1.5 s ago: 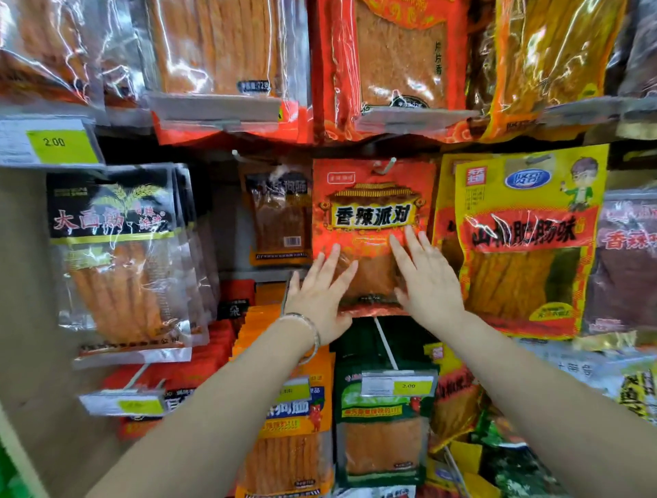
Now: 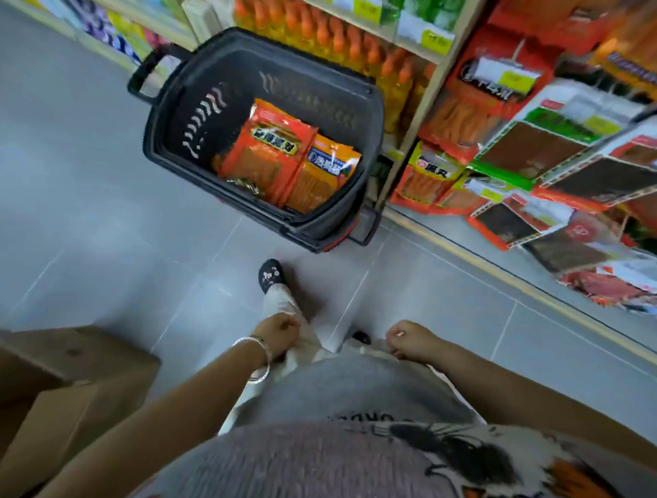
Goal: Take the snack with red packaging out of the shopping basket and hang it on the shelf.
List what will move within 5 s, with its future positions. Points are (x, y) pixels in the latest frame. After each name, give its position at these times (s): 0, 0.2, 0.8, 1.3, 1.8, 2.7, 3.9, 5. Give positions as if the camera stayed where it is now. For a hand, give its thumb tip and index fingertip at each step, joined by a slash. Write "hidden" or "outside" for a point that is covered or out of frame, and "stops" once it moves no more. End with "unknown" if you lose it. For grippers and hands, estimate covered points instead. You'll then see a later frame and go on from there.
red snack packet: (265, 154) (265, 154) (265, 154) (294, 162) (237, 145) (228, 153) outside hidden
red snack packet: hidden hidden hidden (240, 114) (240, 114) (298, 139) outside hidden
left hand: (295, 329)/(301, 327) (260, 304)/(267, 302) (205, 138)/(215, 136) (225, 144)/(230, 141) (227, 117)/(221, 128) (208, 129)/(204, 132) outside unknown
right hand: (390, 341)/(392, 350) (348, 285)/(350, 291) (266, 161)/(271, 171) (295, 167)/(315, 173) (249, 137)/(259, 139) (301, 163)/(311, 156) outside unknown

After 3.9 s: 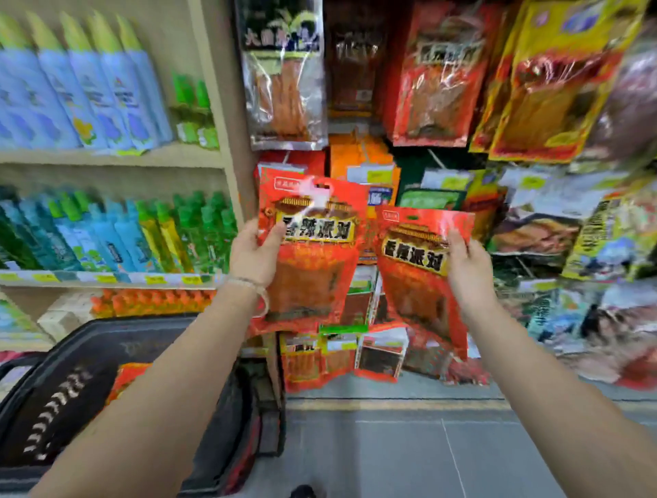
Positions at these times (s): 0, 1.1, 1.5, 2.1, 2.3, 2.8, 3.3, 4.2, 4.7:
red snack packet: (306, 252) (423, 87) (438, 86) (493, 87) (492, 66) (480, 73) (460, 74) (442, 94) hidden
red snack packet: (423, 279) (489, 82) (495, 75) (476, 2) hidden hidden hidden hidden hidden
left hand: (281, 222)/(281, 229) (393, 40)/(395, 52) (400, 44)/(404, 51) (453, 32)/outside (469, 21)/outside (459, 50)/(461, 9) (430, 126)/(429, 89) (376, 240)/(384, 236) outside
right hand: (453, 228)/(438, 238) (519, 11)/(508, 24) (521, 33)/(528, 27) (522, 15)/(513, 28) outside/(521, 4) (513, 15)/(515, 24) (456, 135)/(464, 86) (422, 247)/(421, 240) outside

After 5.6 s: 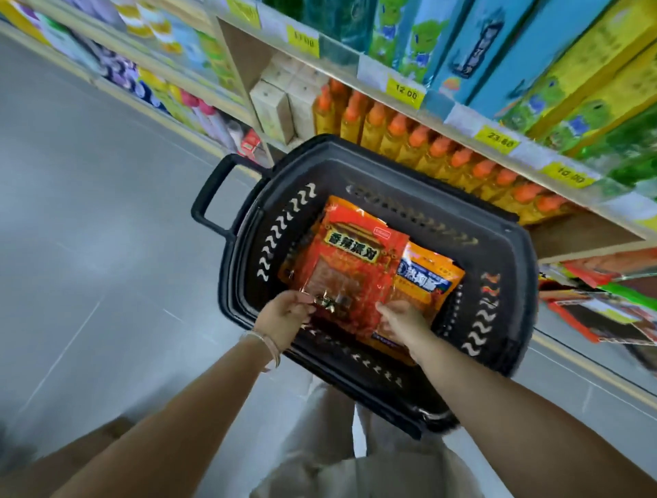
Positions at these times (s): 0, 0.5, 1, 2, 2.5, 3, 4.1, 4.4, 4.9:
red snack packet: (345, 265) (357, 274) (369, 273) (317, 281) (320, 270) (385, 276) hidden hidden hidden
red snack packet: hidden hidden (337, 245) (369, 266) (399, 293) (514, 320) hidden hidden hidden
left hand: (299, 308)/(313, 304) (313, 286)/(320, 281) (317, 286)/(320, 284) (298, 276)/(293, 274) (303, 273)/(300, 268) (382, 271)/(373, 280) unknown
right hand: (374, 300)/(378, 310) (362, 287)/(382, 300) (373, 284)/(407, 304) (373, 266)/(397, 284) (396, 296)/(421, 300) (532, 337)/(523, 322) unknown

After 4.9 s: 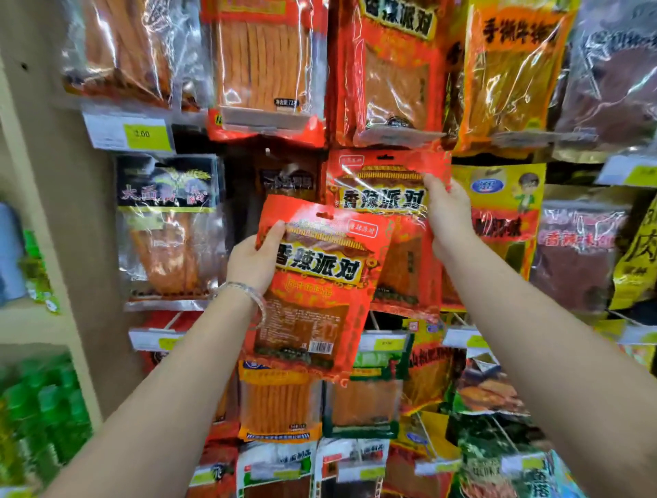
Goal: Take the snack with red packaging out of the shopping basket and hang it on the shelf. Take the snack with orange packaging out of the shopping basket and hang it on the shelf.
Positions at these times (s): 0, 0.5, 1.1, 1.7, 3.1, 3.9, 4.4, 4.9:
red snack packet: (316, 287) (323, 287) (354, 297) (293, 299) (382, 243) (366, 284) stops
red snack packet: (395, 231) (395, 229) (370, 215) (370, 215) hidden hidden hidden hidden
left hand: (280, 218)/(282, 248) (291, 221)/(297, 251) (349, 255)/(326, 220) (254, 254)/(263, 242) (369, 191)/(359, 134) outside unknown
right hand: (423, 174)/(416, 181) (417, 202)/(438, 200) (372, 219)/(362, 220) (328, 225)/(354, 215) (407, 184)/(412, 191) outside outside outside

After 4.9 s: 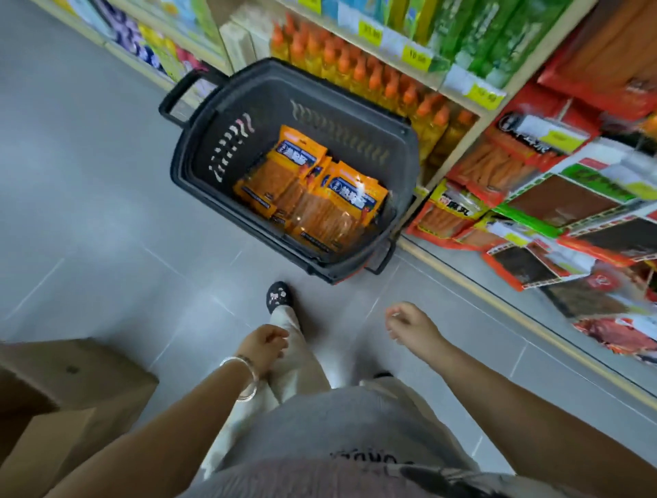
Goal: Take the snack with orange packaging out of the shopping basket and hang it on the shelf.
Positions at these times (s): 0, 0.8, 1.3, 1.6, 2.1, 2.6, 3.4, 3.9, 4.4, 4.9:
orange snack packet: (335, 208) (339, 216) (333, 192) (295, 176) (282, 182) (267, 136) outside hidden hidden hidden
orange snack packet: hidden hidden hidden (347, 170) (341, 210) (346, 180) outside hidden hidden hidden
left hand: (276, 343)/(287, 338) (275, 181)/(279, 179) (273, 185)/(277, 185) (288, 169)/(286, 187) (277, 182)/(274, 189) (260, 108)/(261, 138) outside unknown
right hand: (390, 319)/(385, 315) (338, 212)/(357, 235) (342, 201)/(351, 201) (307, 181)/(315, 186) (334, 210)/(353, 226) (360, 164)/(358, 174) outside unknown

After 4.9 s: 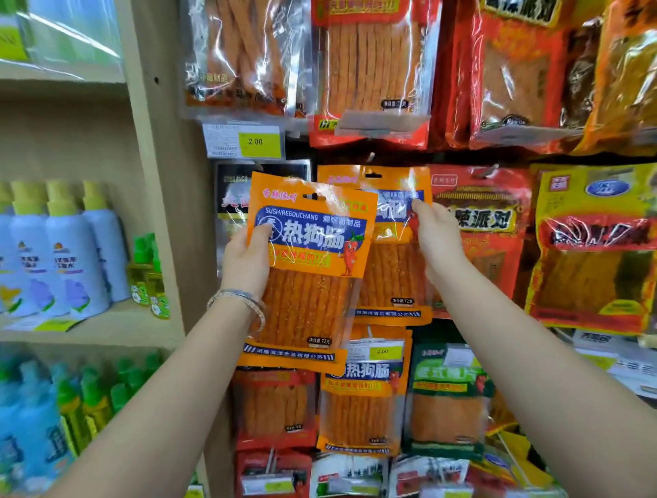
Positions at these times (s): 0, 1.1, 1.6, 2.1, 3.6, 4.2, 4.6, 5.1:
orange snack packet: (306, 273) (318, 268) (378, 254) (370, 242) (354, 212) hidden hidden hidden
orange snack packet: (382, 244) (392, 205) hidden hidden hidden hidden hidden hidden
left hand: (262, 219)/(273, 229) (279, 213)/(291, 224) (343, 185)/(335, 131) (348, 181)/(336, 121) (349, 251)/(339, 226) outside unknown
right hand: (414, 202)/(406, 212) (394, 204)/(402, 208) (412, 174)/(416, 195) (407, 164)/(406, 180) (376, 220)/(374, 202) outside outside outside

